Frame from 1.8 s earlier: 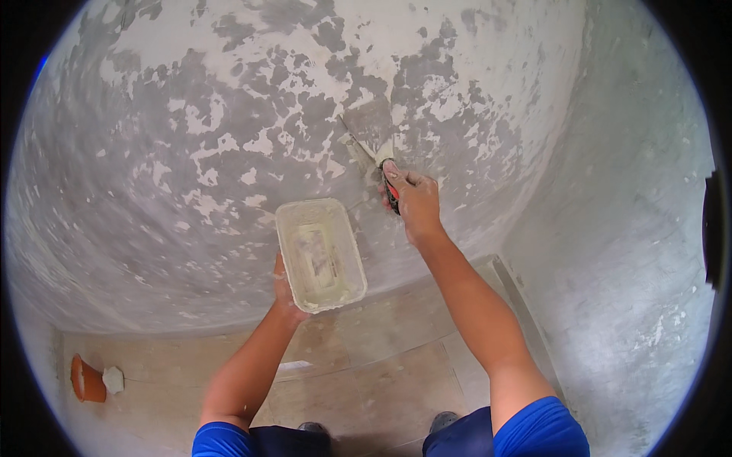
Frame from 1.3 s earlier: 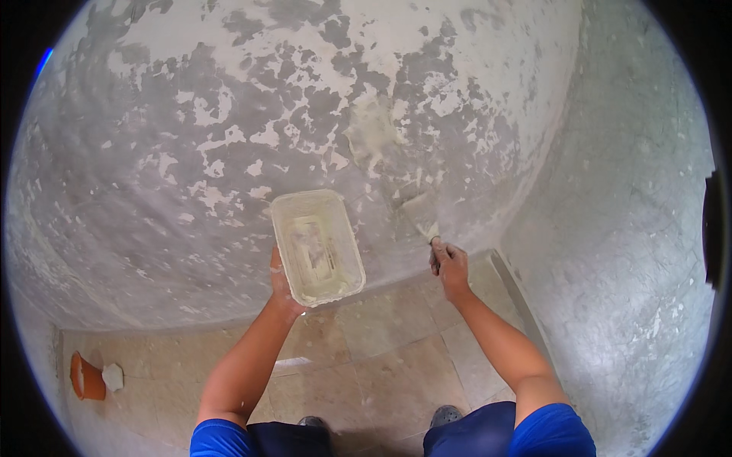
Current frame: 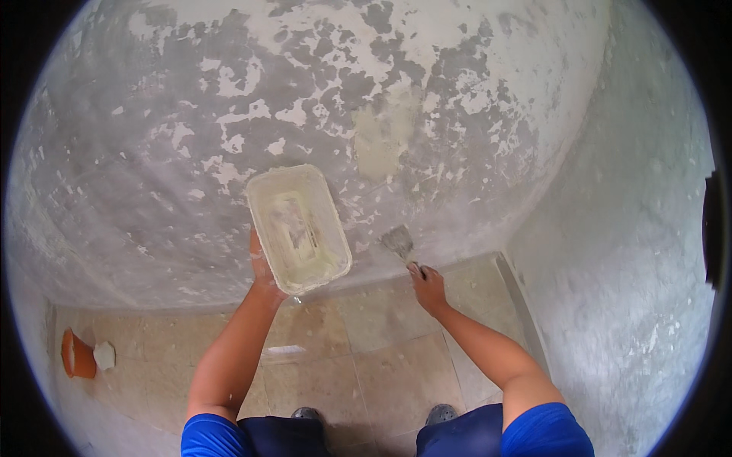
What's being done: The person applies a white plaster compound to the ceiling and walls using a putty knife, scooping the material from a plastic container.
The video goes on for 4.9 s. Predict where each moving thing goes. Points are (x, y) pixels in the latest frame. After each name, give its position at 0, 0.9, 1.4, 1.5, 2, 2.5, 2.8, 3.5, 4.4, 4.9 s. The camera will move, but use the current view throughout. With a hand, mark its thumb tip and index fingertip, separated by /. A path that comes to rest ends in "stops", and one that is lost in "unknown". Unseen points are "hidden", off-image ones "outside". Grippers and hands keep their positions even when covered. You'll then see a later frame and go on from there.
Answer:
plastic container of plaster: (299, 228) (295, 247) (304, 242) (302, 241) (275, 249) (264, 277) (280, 266) (266, 267) (303, 260) (306, 264)
putty knife with black and red handle: (405, 252) (432, 228) (414, 187) (428, 217) (395, 220) (421, 260) (395, 229) (410, 225) (412, 223) (441, 241)
left hand: (258, 216)/(295, 200) (256, 224)/(289, 212) (268, 223)/(301, 211) (266, 223)/(300, 211) (235, 235)/(268, 221) (228, 259)/(255, 246) (249, 250)/(276, 239) (233, 256)/(260, 241) (268, 239)/(302, 229) (268, 239)/(305, 232)
right hand: (410, 264)/(417, 274) (442, 239)/(454, 251) (426, 203)/(436, 228) (435, 230)/(444, 251) (407, 236)/(412, 247) (429, 272)/(434, 275) (412, 243)/(422, 247) (420, 235)/(423, 249) (421, 239)/(428, 247) (450, 249)/(458, 253)

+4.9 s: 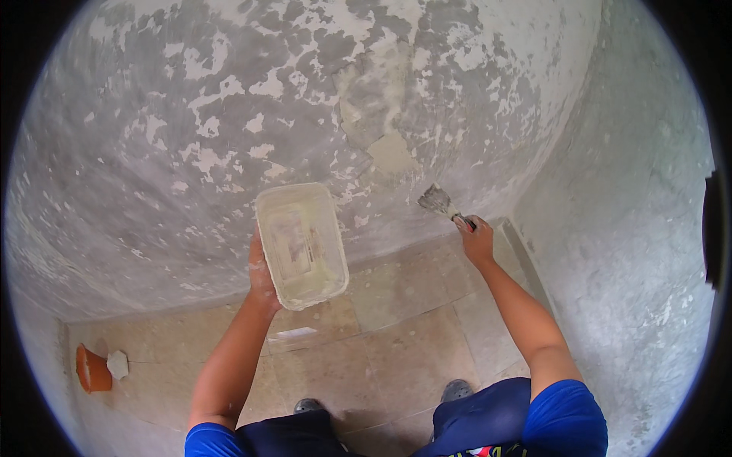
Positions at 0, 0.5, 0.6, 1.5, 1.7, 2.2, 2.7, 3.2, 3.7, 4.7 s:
plastic container of plaster: (302, 246) (311, 242) (311, 242) (314, 241) (316, 239) (311, 243) (315, 248) (312, 246) (308, 246) (307, 258)
putty knife with black and red handle: (445, 209) (410, 147) (418, 167) (420, 181) (455, 213) (384, 162) (446, 210) (422, 181) (403, 182) (381, 172)
left hand: (260, 223)/(298, 211) (268, 222)/(305, 209) (268, 222)/(306, 209) (274, 222)/(308, 211) (276, 218)/(312, 205) (273, 224)/(306, 212) (276, 226)/(311, 215) (278, 226)/(309, 216) (272, 227)/(304, 214) (270, 234)/(303, 221)
right hand: (455, 217)/(463, 221) (428, 168)/(435, 188) (431, 180)/(437, 200) (427, 197)/(439, 214) (463, 222)/(471, 232) (400, 181)/(421, 201) (454, 222)/(467, 232) (430, 194)/(446, 209) (417, 196)/(435, 207) (400, 187)/(420, 195)

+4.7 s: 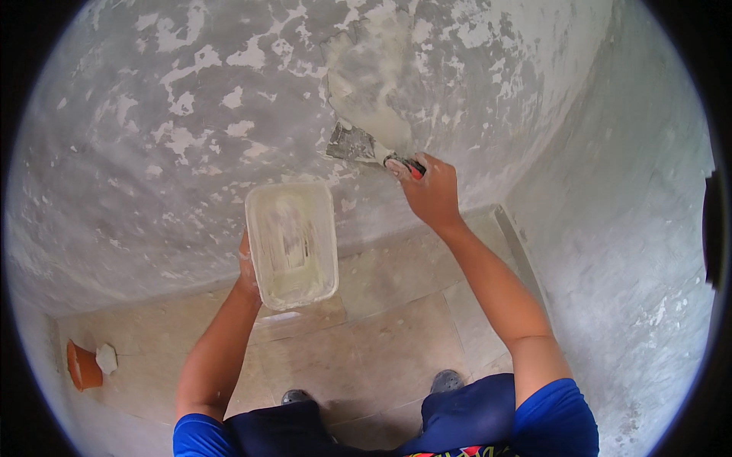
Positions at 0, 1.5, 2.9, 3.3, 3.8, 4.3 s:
plastic container of plaster: (292, 244) (299, 243) (310, 236) (317, 227) (324, 220) (326, 220)
putty knife with black and red handle: (373, 152) (462, 172) (354, 237) (353, 267) (362, 284) (451, 164)
left hand: (253, 218)/(288, 204) (258, 216)/(296, 205) (251, 207)/(306, 200) (274, 202)/(307, 198) (288, 195)/(309, 199) (272, 198)/(320, 196)
right hand: (393, 169)/(414, 178) (473, 185)/(481, 198) (390, 265)/(388, 245) (370, 288)/(373, 291) (381, 284)/(370, 303) (468, 181)/(442, 191)

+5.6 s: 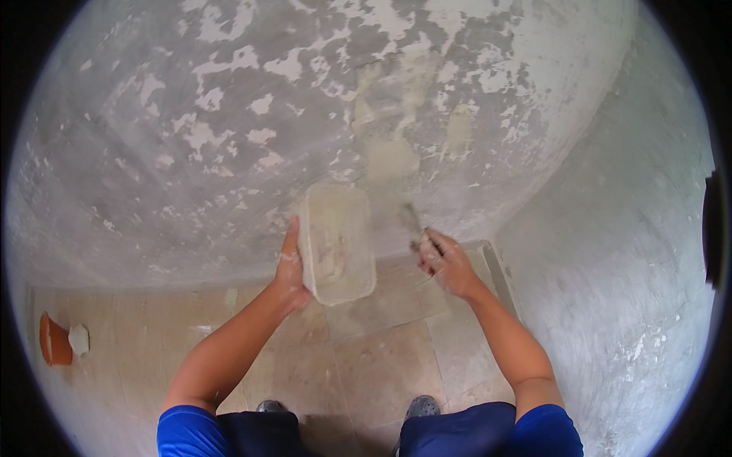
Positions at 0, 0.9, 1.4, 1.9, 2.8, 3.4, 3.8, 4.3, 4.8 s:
plastic container of plaster: (337, 243) (350, 239) (328, 231) (334, 251) (338, 255) (335, 254) (318, 252) stops
putty knife with black and red handle: (417, 230) (389, 257) (428, 257) (468, 128) (449, 159) (482, 154) (456, 201) (451, 141) (452, 233)
left hand: (293, 216)/(337, 223) (301, 204)/(352, 212) (280, 202)/(333, 203) (291, 211)/(343, 218) (303, 222)/(341, 225) (298, 216)/(341, 222) (295, 228)/(322, 222) stops
right hand: (417, 252)/(420, 246) (412, 272)/(415, 248) (443, 265)/(448, 247) (471, 156)/(478, 147) (449, 183)/(453, 192) (481, 182)/(484, 198) (458, 218)/(459, 233) (458, 170)/(462, 188) (453, 251)/(456, 262)

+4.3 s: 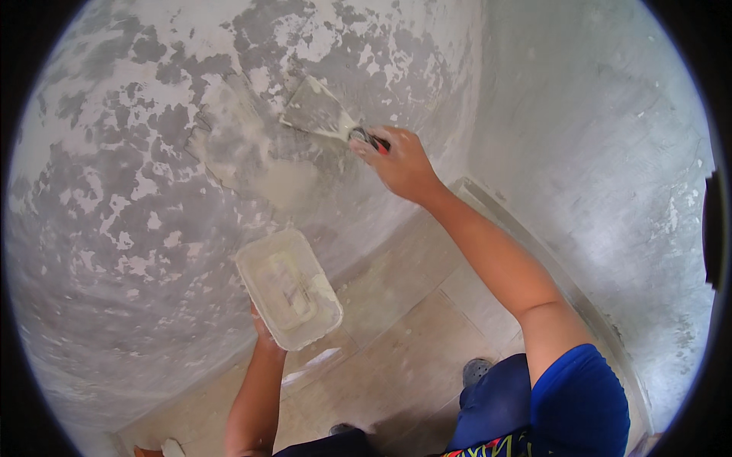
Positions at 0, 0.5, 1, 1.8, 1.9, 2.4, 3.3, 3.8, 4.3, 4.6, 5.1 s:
plastic container of plaster: (288, 289) (285, 291) (269, 320) (288, 331) (291, 327) (296, 321) (298, 331) (297, 330) (303, 323) stops
putty knife with black and red handle: (335, 122) (414, 195) (388, 202) (412, 206) (416, 205) (381, 205) (376, 209) (431, 143) (377, 199) (429, 162) (399, 214)
left hand: (256, 286)/(279, 261) (253, 285)/(278, 264) (231, 316)/(257, 293) (253, 326)/(277, 309) (257, 321)/(281, 304) (258, 308)/(282, 291) (255, 315)/(285, 299) (264, 316)/(288, 301) (268, 305)/(295, 294) (269, 309)/(295, 297) (259, 307)/(296, 294)
right hand: (358, 146)/(378, 157) (424, 211)/(435, 220) (391, 217)/(399, 225) (415, 214)/(422, 224) (425, 215)/(432, 224) (395, 212)/(409, 209) (394, 210)/(409, 203) (442, 148)/(457, 142) (397, 200)/(412, 190) (437, 169)/(455, 168) (413, 217)/(427, 207)

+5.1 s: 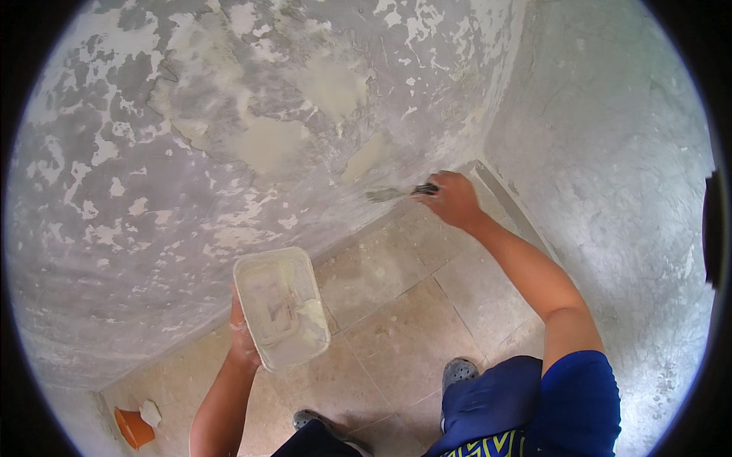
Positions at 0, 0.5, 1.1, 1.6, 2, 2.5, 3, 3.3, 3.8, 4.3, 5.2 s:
plastic container of plaster: (281, 308) (266, 324) (282, 315) (290, 314) (298, 315) (289, 319) (294, 314) stops
putty knife with black and red handle: (401, 192) (435, 157) (364, 171) (494, 131) (369, 184) (457, 129) (372, 184) (368, 164) (467, 146) (344, 195) (493, 115)
left hand: (231, 284)/(275, 272) (221, 304)/(257, 287) (226, 290)/(278, 277) (237, 284)/(290, 276) (241, 285)/(294, 279) (235, 290)/(287, 283) (240, 287)/(292, 280) (249, 282)/(300, 280) (244, 282)/(293, 277) stops
right hand: (416, 197)/(433, 189) (446, 166)/(465, 165) (384, 172)/(407, 163) (500, 146)/(517, 151) (388, 189)/(411, 181) (470, 138)/(490, 143) (393, 189)/(417, 180) (390, 165)/(412, 156) (479, 156)/(495, 157) (382, 193)/(387, 190) (502, 134)/(514, 147)

